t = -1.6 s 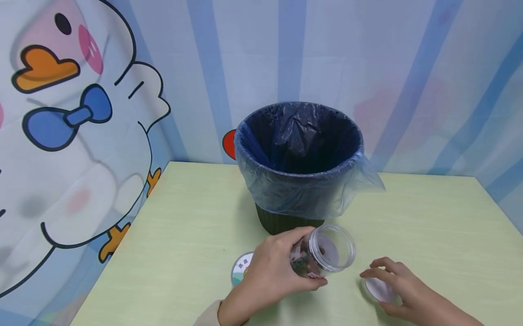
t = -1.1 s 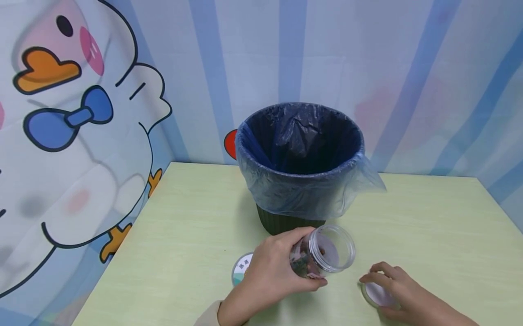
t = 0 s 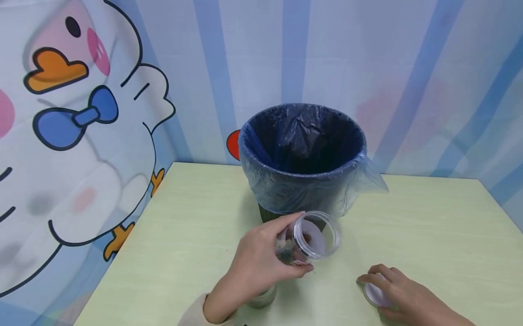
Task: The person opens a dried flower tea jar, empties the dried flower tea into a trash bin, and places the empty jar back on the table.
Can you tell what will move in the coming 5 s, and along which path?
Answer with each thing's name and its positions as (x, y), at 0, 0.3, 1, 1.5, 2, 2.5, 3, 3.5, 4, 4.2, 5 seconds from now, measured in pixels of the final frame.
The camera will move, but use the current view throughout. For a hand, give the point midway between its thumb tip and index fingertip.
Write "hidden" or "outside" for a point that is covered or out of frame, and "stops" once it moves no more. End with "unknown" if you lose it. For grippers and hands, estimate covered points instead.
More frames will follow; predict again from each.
clear plastic tea jar: (305, 240) (291, 234) (263, 220) (243, 210) (232, 204) (228, 192) (227, 180) (229, 168) (227, 159) (229, 153) (234, 139)
left hand: (304, 235) (294, 231) (267, 217) (248, 211) (237, 203) (235, 189) (235, 177) (234, 166) (232, 157) (234, 153) (239, 139)
right hand: (358, 287) (358, 286) (357, 286) (362, 257) (375, 212) (378, 168) (365, 130) (349, 125) (351, 128) stops

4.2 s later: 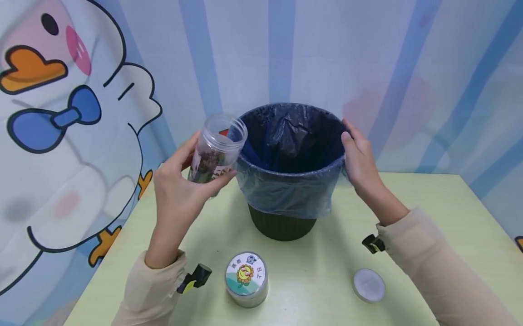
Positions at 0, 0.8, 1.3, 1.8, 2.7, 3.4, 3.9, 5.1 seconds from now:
clear plastic tea jar: (217, 153) (221, 139) (224, 134) (222, 132) (215, 129) (217, 127) (221, 126) (228, 126)
left hand: (222, 154) (226, 139) (229, 133) (228, 130) (232, 126) (235, 124) (238, 122) (246, 123)

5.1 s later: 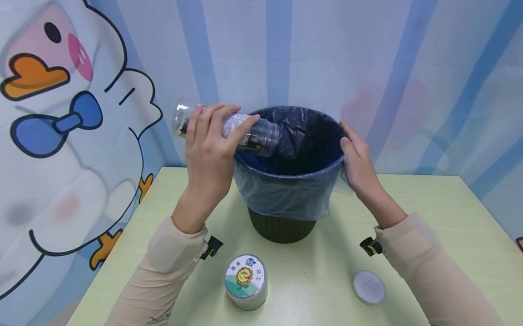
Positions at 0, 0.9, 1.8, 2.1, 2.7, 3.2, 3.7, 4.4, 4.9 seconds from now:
left hand: (244, 126) (251, 127) (249, 128) (249, 128) (250, 129) (249, 126) (251, 126) (256, 130) (252, 124)

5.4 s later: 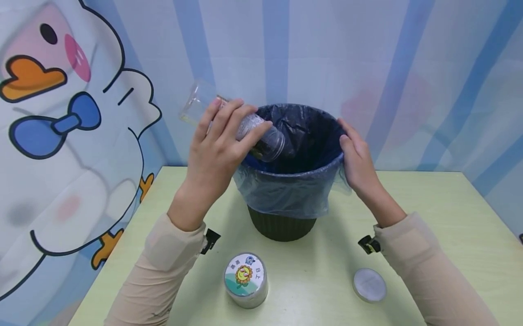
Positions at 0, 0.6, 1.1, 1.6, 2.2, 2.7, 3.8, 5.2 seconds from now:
clear plastic tea jar: (233, 121) (232, 122) (233, 121) (238, 122) (239, 121) (235, 122) (222, 131) (215, 132)
left hand: (253, 127) (252, 126) (253, 126) (257, 130) (260, 133) (256, 129) (242, 126) (218, 128)

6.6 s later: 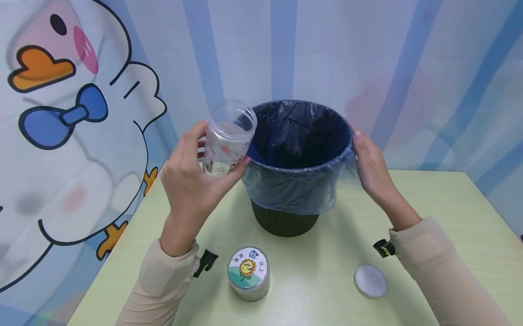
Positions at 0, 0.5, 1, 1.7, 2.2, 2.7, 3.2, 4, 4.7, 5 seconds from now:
clear plastic tea jar: (227, 141) (235, 153) (252, 175) (287, 208) (317, 227) (327, 242) (329, 252) (327, 259) stops
left hand: (231, 144) (239, 155) (254, 173) (288, 204) (315, 223) (326, 236) (328, 244) (326, 251) stops
right hand: (345, 133) (350, 141) (356, 148) (359, 157) (359, 162) (359, 167) (354, 177) (350, 193) (348, 197) (351, 200)

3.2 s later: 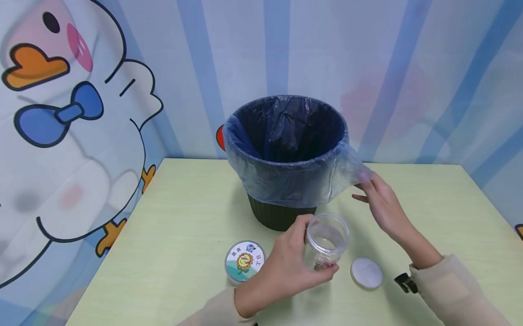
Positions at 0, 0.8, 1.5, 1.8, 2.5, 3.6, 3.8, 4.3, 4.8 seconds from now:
left hand: (323, 237) (322, 245) (321, 245) (321, 244) (318, 243) (304, 257) (302, 261) (302, 274) (296, 281)
right hand: (349, 171) (346, 188) (344, 191) (347, 194) (349, 202) (354, 231) (355, 238) (352, 250) (348, 272)

